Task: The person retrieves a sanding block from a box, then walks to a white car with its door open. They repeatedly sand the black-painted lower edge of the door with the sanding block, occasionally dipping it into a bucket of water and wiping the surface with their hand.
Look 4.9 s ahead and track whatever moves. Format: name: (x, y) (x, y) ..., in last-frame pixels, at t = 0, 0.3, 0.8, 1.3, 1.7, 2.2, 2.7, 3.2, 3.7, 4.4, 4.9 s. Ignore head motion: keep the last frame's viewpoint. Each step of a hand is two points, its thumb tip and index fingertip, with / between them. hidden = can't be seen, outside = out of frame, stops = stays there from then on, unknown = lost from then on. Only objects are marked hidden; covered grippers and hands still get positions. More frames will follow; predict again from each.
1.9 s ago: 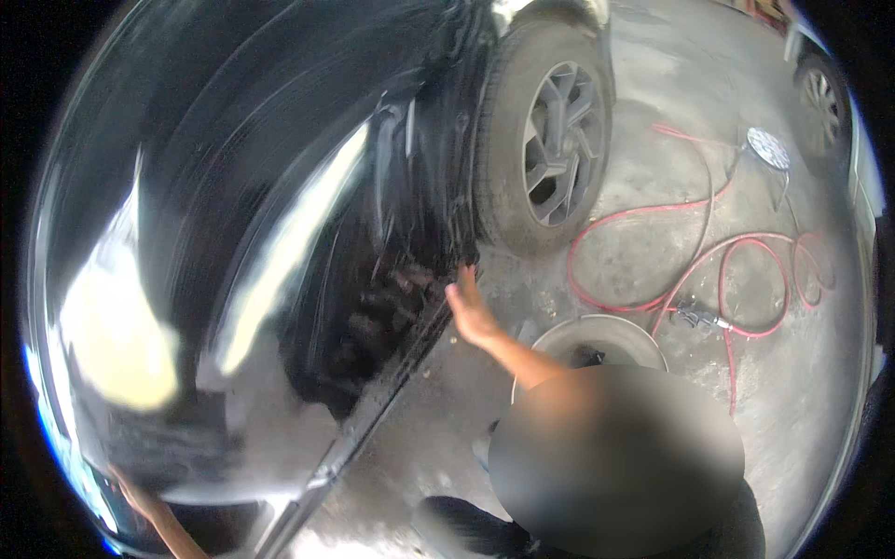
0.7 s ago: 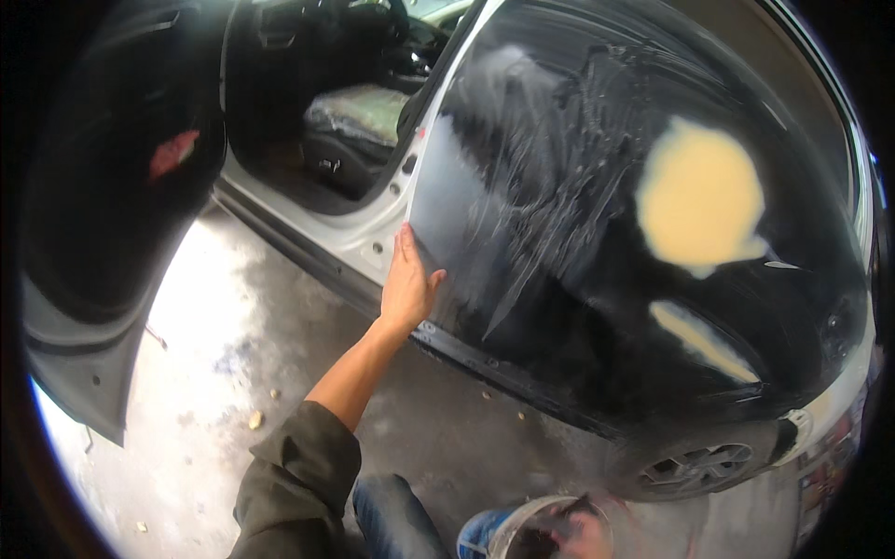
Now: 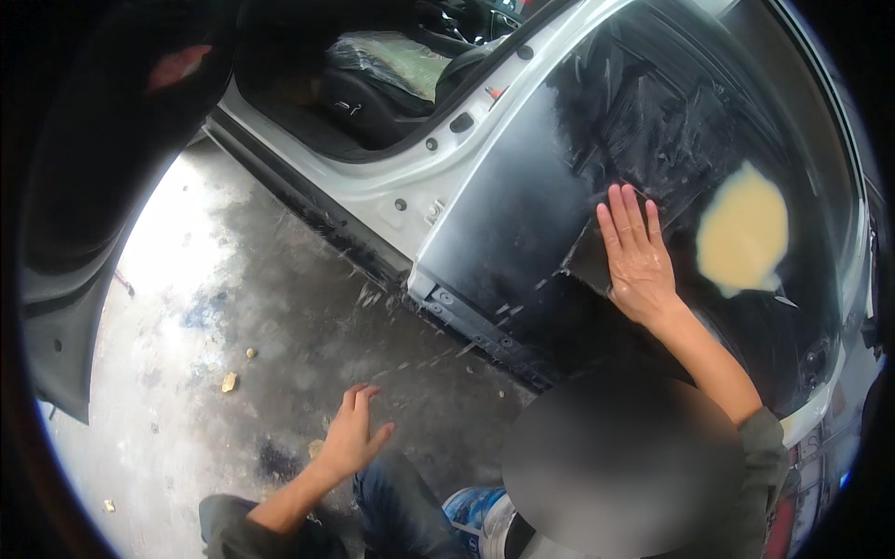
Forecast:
dark folded sandpaper sheet: (598, 252) (492, 176) (532, 185) (568, 73) (558, 70) (542, 82) (485, 242) (501, 281) (466, 320) (494, 366) (401, 405)
left hand: (389, 427)/(373, 389) (402, 421)/(389, 383) (380, 400)/(370, 368) (384, 395)/(379, 374) (378, 398)/(374, 377) (382, 410)/(380, 385) (375, 417)/(373, 390) (371, 429)/(370, 408) (364, 430)/(362, 411) (345, 414)/(341, 393) (372, 373)/(371, 374)
right hand: (620, 254)/(606, 206) (507, 192)/(492, 139) (544, 193)/(524, 145) (559, 83)/(579, 30) (554, 88)/(569, 32) (553, 97)/(560, 47) (499, 247)/(486, 205) (520, 279)/(496, 238) (484, 322)/(465, 287) (481, 379)/(488, 350) (421, 372)/(403, 368)

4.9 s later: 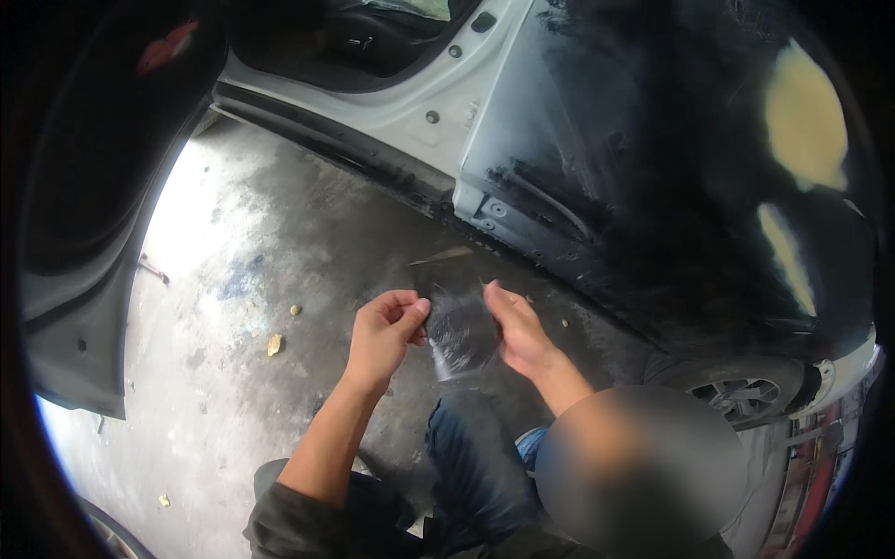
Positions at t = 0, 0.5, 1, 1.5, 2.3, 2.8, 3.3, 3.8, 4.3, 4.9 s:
dark folded sandpaper sheet: (461, 335) (537, 250) (488, 172) (511, 212) (563, 217) (582, 243) (634, 308) (471, 329) (475, 351) (653, 304)
left hand: (425, 300)/(424, 303) (457, 333)/(464, 341) (490, 344)/(494, 348) (472, 340)/(471, 344) (449, 347)/(449, 350) (430, 353)/(429, 355) (410, 355)/(406, 355) (456, 315)/(446, 310) (459, 309)/(445, 320) (476, 332)/(471, 330)
right hand: (481, 293)/(461, 292) (517, 264)/(514, 252) (500, 204)/(480, 155) (538, 218)/(502, 184) (582, 235)/(559, 184) (591, 252)/(579, 210) (620, 323)/(637, 290) (471, 314)/(468, 315) (471, 355)/(452, 335) (652, 306)/(650, 279)

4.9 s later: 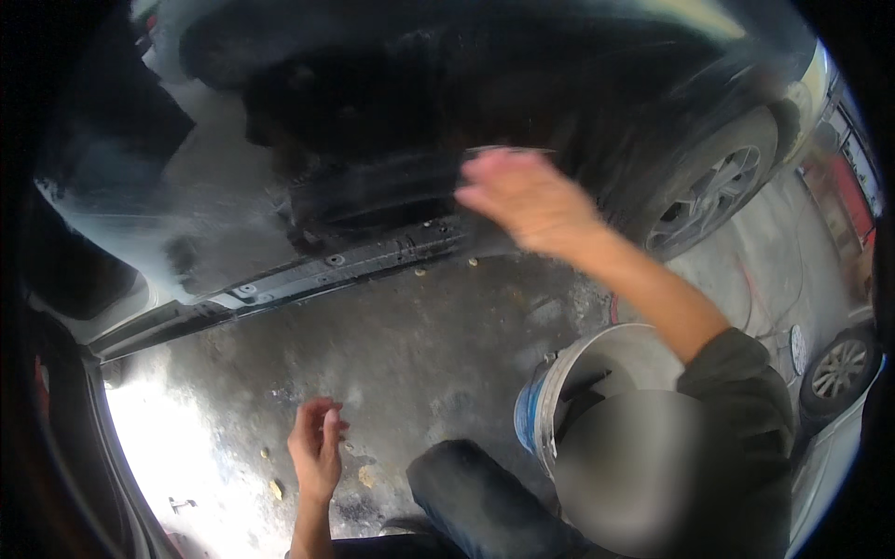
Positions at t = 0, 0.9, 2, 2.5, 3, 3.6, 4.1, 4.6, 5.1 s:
dark folded sandpaper sheet: (499, 203) (261, 251) (234, 235) (250, 199) (272, 152) (396, 105) (391, 72) (485, 130) (626, 371)
left hand: (329, 411)/(331, 405) (358, 413)/(359, 409) (335, 421)/(337, 420) (348, 423)/(349, 420) (351, 425)/(351, 423) (334, 426)/(340, 424) (343, 437)/(346, 434) (348, 431)/(350, 428) (365, 428)/(365, 425)
right hand: (505, 202)/(463, 181) (297, 227)/(236, 231) (263, 218)/(203, 226) (279, 177)/(208, 184) (304, 138)/(223, 129) (426, 82)/(338, 40) (399, 65)/(329, 9) (512, 103)/(453, 59) (632, 366)/(622, 348)

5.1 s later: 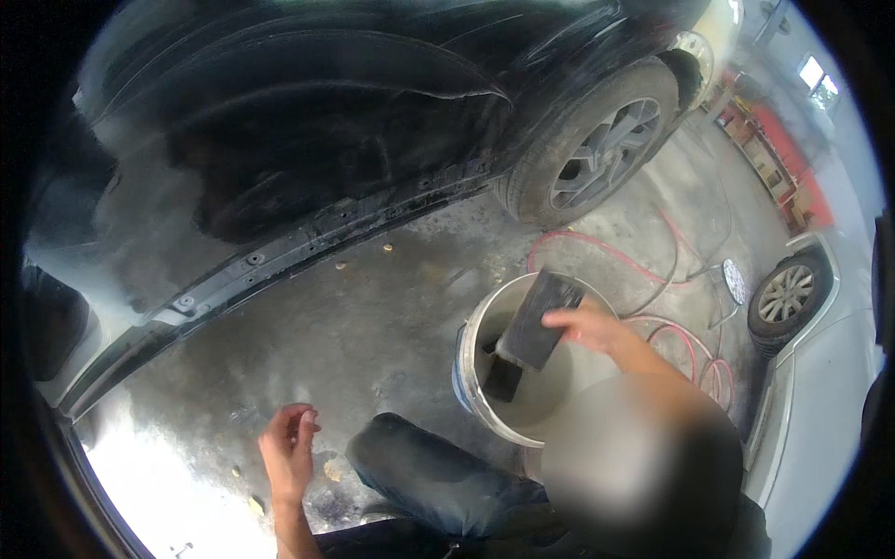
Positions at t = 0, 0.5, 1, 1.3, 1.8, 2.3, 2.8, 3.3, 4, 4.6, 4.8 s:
dark folded sandpaper sheet: (540, 320) (519, 355) (519, 358) (494, 233) (526, 345) (533, 371) (569, 240) (472, 259) (278, 140) (308, 148) (462, 111)
left hand: (308, 414)/(308, 412) (311, 410)/(309, 407) (236, 359)/(228, 347) (145, 210)/(145, 151) (161, 121)/(153, 47) (157, 112)/(160, 37) (132, 154)/(139, 88) unknown
right hand: (544, 314)/(533, 300) (512, 365)/(510, 366) (513, 356)/(509, 362) (515, 192)/(490, 187) (529, 340)/(519, 329) (529, 355)/(518, 360) (574, 221)/(573, 211) (475, 243)/(464, 252) (263, 111)/(369, 115) (250, 139)/(366, 121) (441, 89)/(506, 114)

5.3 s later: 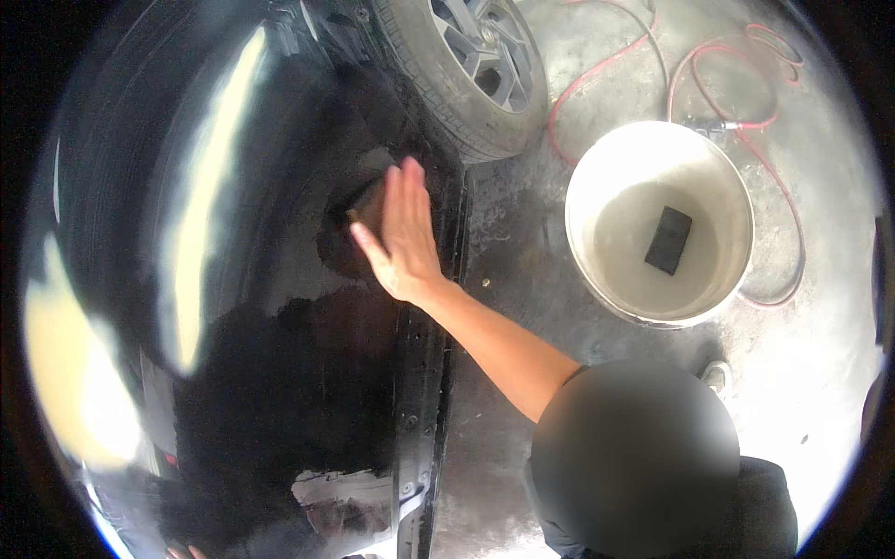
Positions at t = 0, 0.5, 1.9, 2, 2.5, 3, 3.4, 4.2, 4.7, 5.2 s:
dark folded sandpaper sheet: (373, 207) (360, 179) (382, 217) (354, 328) (335, 362) (322, 368) (394, 179) (382, 295) (398, 446) (403, 494)
left hand: outside/(187, 550) outside/(185, 545) outside/(191, 551) outside/(190, 549) outside/(193, 547) outside/(192, 548) outside/(193, 551) outside/(191, 547) outside/(192, 547) (229, 552)/(191, 534)
right hand: (347, 231)/(399, 166) (328, 191)/(381, 133) (344, 220)/(407, 176) (327, 346)/(379, 270) (315, 377)/(346, 291) (312, 382)/(312, 288) (360, 182)/(403, 132) (360, 302)/(411, 256) (367, 458)/(411, 404) (378, 505)/(415, 454)

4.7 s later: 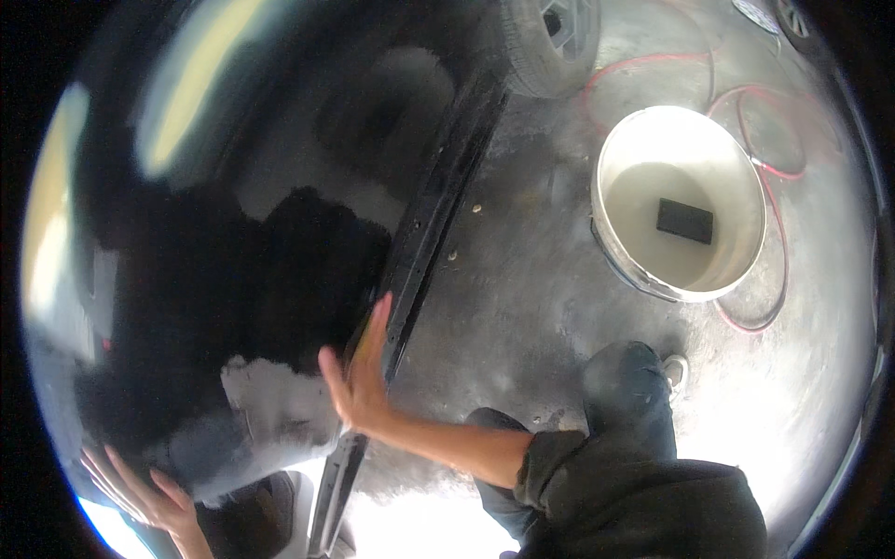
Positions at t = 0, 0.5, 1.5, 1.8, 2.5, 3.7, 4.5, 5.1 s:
dark folded sandpaper sheet: (361, 342) (350, 404) hidden hidden hidden (324, 354) (265, 386) (225, 415)
left hand: (140, 468)/(99, 442) (138, 453)/(98, 424) unknown
right hand: (323, 350)/(386, 298) (319, 412)/(372, 359) (585, 196)/(584, 200) (563, 195)/(558, 199) (551, 91)/(534, 111) (322, 334)/(293, 377) (265, 373)/(253, 406) (225, 388)/(200, 442)

